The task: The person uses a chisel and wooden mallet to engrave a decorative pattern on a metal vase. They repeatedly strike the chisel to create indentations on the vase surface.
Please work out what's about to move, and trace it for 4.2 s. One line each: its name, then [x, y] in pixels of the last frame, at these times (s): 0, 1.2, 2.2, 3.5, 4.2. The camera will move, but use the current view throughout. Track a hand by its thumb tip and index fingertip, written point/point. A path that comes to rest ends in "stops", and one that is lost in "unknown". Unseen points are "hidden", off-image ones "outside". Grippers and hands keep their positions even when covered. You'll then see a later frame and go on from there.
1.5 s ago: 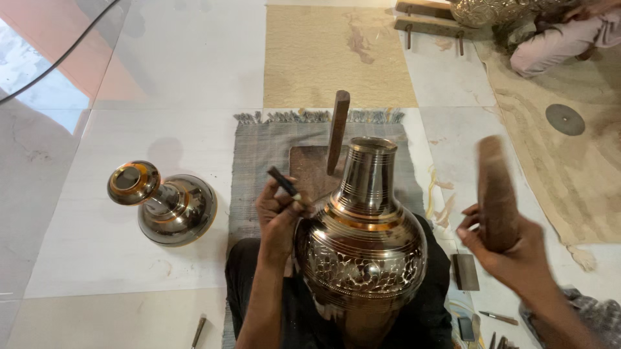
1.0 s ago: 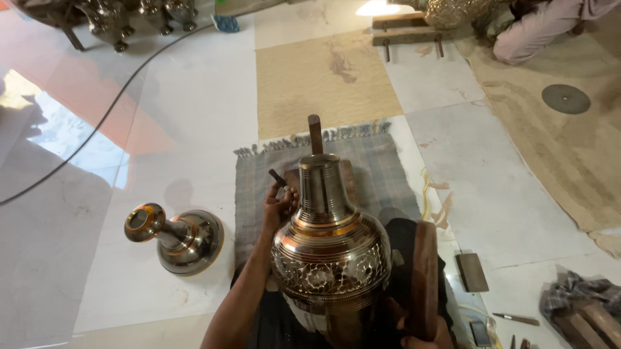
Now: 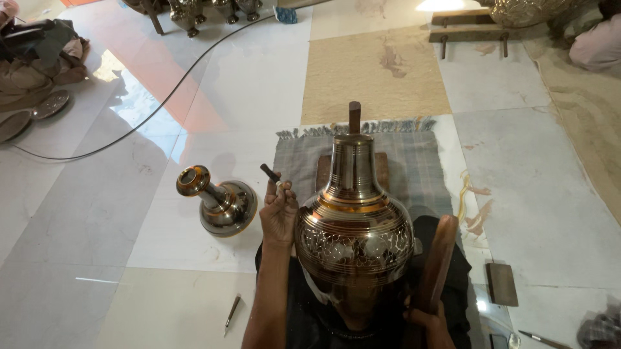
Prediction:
wooden mallet: [436, 267] [449, 265] [403, 256] [437, 250] [462, 247]
small dark chisel: [272, 174] [403, 257] [383, 271] [393, 258] [387, 270]
engraved metal vase: [353, 236] [353, 219] [353, 220] [346, 224] [346, 229]
left hand: [283, 193]/[278, 174] [362, 269]/[396, 245] [360, 275]/[380, 252] [350, 272]/[382, 250] [352, 273]/[379, 259]
right hand: [410, 311]/[409, 302] [458, 308]/[470, 283] [455, 302]/[459, 268] [445, 291]/[453, 259] [449, 290]/[455, 269]

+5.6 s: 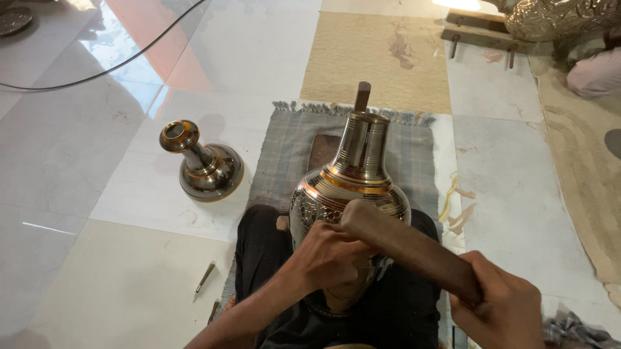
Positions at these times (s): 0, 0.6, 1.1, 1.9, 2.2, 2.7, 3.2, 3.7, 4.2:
wooden mallet: [412, 250] [423, 248] [426, 244] [457, 247] [437, 250] [462, 248] [472, 272] [415, 275] [389, 263]
small dark chisel: hidden hidden hidden [400, 248] [399, 247] [397, 246] [387, 256] hidden hidden
engraved metal vase: [351, 206] [350, 209] [350, 208] [349, 209] [354, 208] [345, 207] [348, 208] [367, 207] [365, 206]
left hand: [349, 259]/[384, 244] [355, 257]/[388, 233] [357, 251]/[396, 238] [358, 251]/[390, 238] [362, 253]/[396, 238] [356, 255]/[382, 231] [354, 251]/[377, 243] [349, 262]/[351, 256] [339, 266]/[347, 249]
right hand: [453, 291]/[461, 269] [446, 286]/[454, 263] [453, 281]/[465, 264] [458, 289]/[464, 265] [473, 289]/[477, 265] [467, 274]/[479, 262] [462, 294]/[470, 265] [458, 309]/[460, 275] [451, 306]/[446, 275]

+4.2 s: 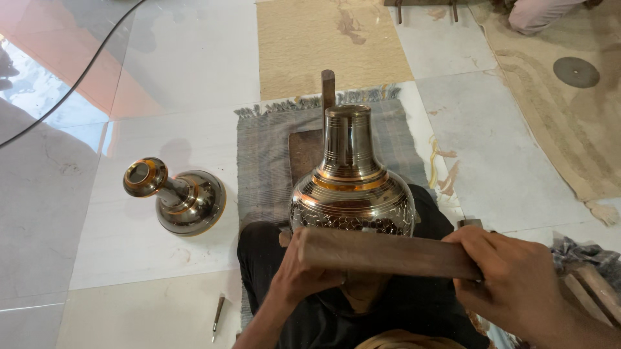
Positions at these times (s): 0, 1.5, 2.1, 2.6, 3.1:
wooden mallet: [390, 254] [428, 276] [402, 265] [418, 273] [438, 262]
engraved metal vase: [352, 204] [354, 209] [359, 210] [358, 209] [364, 208]
left hand: [343, 270]/[347, 252] [356, 259]/[364, 250] [358, 259]/[364, 242] [356, 260]/[364, 247] [354, 246]/[364, 243]
right hand: [459, 280]/[447, 251] [472, 285]/[457, 250] [474, 288]/[459, 253] [472, 285]/[459, 247] [481, 273]/[467, 242]

